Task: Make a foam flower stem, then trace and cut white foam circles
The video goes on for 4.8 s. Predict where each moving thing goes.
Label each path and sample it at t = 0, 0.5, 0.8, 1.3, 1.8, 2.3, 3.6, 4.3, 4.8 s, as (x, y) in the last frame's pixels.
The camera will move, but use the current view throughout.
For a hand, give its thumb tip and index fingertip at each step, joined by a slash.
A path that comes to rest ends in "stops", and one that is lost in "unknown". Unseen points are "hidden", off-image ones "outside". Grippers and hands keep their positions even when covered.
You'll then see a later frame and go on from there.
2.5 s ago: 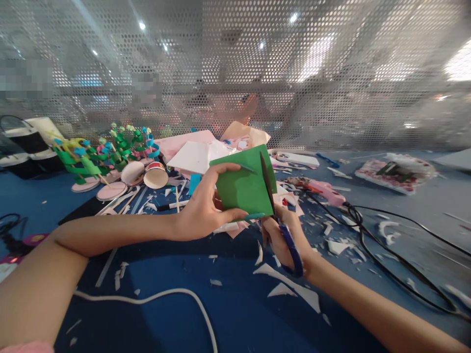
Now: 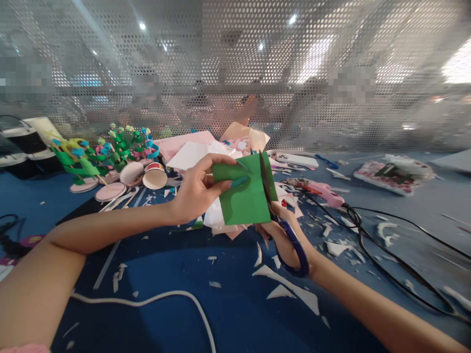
green foam sheet: (242, 190) (243, 194) (244, 195) (243, 193) (215, 156) (209, 163) stops
blue-handled scissors: hidden (276, 218) (276, 218) (277, 217) (284, 190) (279, 190) (274, 193) stops
green foam strip: (270, 177) (270, 177) (270, 177) (270, 177) (270, 177) (270, 177) (256, 199) (256, 207) (250, 201)
left hand: (238, 184)/(233, 166) (237, 185)/(234, 166) (236, 187)/(235, 167) (239, 187)/(235, 168) (216, 167)/(212, 146) (229, 201)/(239, 185) (245, 215)/(246, 193) (247, 225)/(243, 202) (239, 194)/(236, 183)

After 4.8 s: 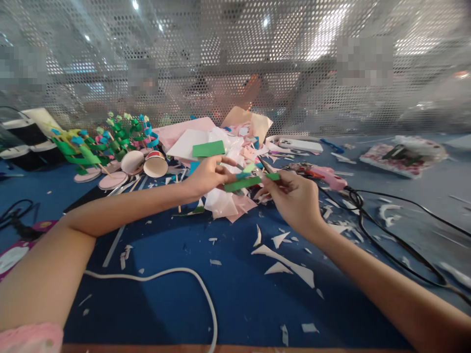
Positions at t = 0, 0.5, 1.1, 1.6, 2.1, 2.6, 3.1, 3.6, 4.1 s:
green foam strip: (249, 182) (249, 183) (241, 190) (230, 184) (231, 184) (228, 204) (209, 215) (216, 215) (216, 215)
pink hot glue gun: (323, 175) (323, 175) (323, 175) (323, 175) (321, 170) (306, 165) (284, 158) (277, 161) (277, 161)
left hand: (239, 178)/(236, 167) (247, 192)/(251, 174) (245, 193)/(236, 201) (242, 186)/(236, 188) (240, 185)/(233, 189) (233, 180)/(220, 189) (231, 177)/(220, 190) (235, 178)/(225, 193) (235, 180)/(226, 193)
right hand: (261, 176)/(260, 188) (256, 181)/(257, 191) (260, 185)/(262, 205) (286, 173)/(304, 173) (310, 170)/(328, 181) unknown

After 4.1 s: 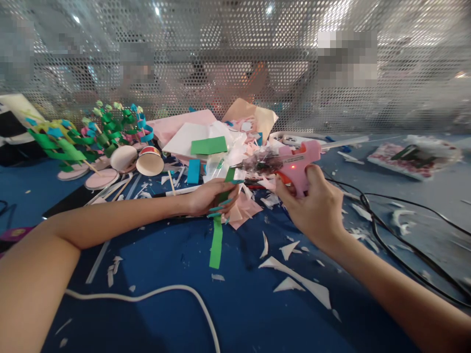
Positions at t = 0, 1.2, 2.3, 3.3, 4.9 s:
green foam strip: (218, 223) (218, 222) (218, 220) (217, 220) (194, 165)
pink hot glue gun: (293, 163) (296, 161) (299, 160) hidden (333, 176)
left hand: (240, 183)/(230, 198) (241, 182)/(230, 197) (240, 181)/(229, 196) (241, 182)/(229, 198) (209, 114)/(198, 132)
right hand: (276, 180)/(291, 182) (284, 181)/(296, 183) (289, 180)/(298, 177) unknown

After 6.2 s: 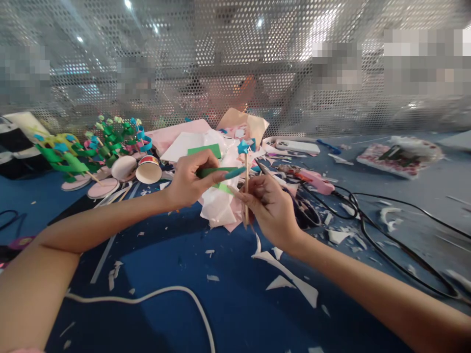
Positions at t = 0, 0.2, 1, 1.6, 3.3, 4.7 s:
wooden stick with blue foam flower: (247, 184) (244, 188) (238, 195) (237, 197) (238, 191) (249, 188)
left hand: (233, 174)/(214, 177) (234, 178)/(213, 180) (234, 184)/(213, 188) (238, 183)/(212, 188) (216, 181)/(221, 157) (217, 146)/(214, 155)
right hand: (237, 190)/(248, 193) (232, 198)/(247, 197) (230, 203)/(241, 205) (228, 206)/(240, 209) (231, 197)/(242, 202) (240, 188)/(252, 193)

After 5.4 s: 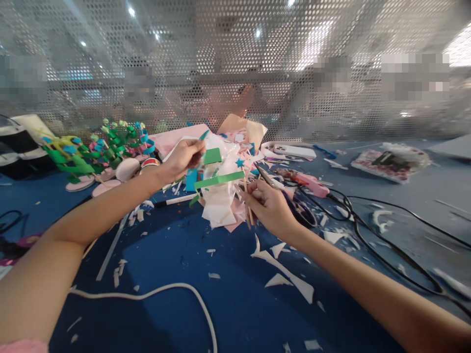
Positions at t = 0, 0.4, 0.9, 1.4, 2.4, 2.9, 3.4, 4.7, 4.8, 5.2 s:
green foam strip: (214, 181) (215, 181) (214, 182) (213, 185) (226, 179) (229, 183) (229, 182) hidden hidden hidden
wooden stick with blue foam flower: (247, 191) (247, 191) (247, 192) (247, 194) (244, 197) (240, 202) stops
left hand: (210, 141)/(203, 155) (214, 153)/(204, 156) (213, 153)/(208, 157) (201, 125)/(182, 160) (236, 186)/(231, 177) (244, 191)/(227, 194) (245, 190)/(226, 194) stops
right hand: (238, 193)/(249, 198) (240, 193)/(251, 199) (241, 193)/(252, 200) (240, 194)/(250, 201) (239, 197)/(248, 201) (233, 204)/(243, 209) (233, 205)/(244, 210) (231, 207)/(244, 212) stops

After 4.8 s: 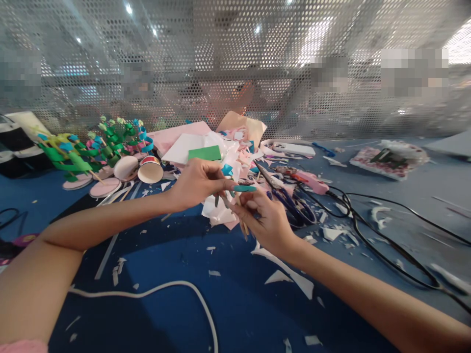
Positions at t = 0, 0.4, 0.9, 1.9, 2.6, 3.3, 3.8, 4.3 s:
green foam strip: hidden hidden hidden hidden (213, 182) (226, 185) (181, 210) hidden
wooden stick with blue foam flower: (238, 200) (238, 200) (237, 201) (237, 201) (244, 192) (249, 182) (195, 170) hidden
left hand: (249, 190)/(225, 191) (247, 188)/(223, 190) (246, 189)/(227, 189) (242, 190)/(228, 180) (211, 134)/(207, 131) (188, 128)/(192, 127) (180, 125)/(183, 128) (190, 137)/(191, 140)
right hand: (232, 205)/(243, 210) (232, 205)/(244, 209) (230, 207)/(243, 210) (231, 204)/(243, 210) (237, 189)/(248, 198) (238, 187)/(236, 194) (184, 185)/(191, 192) unknown

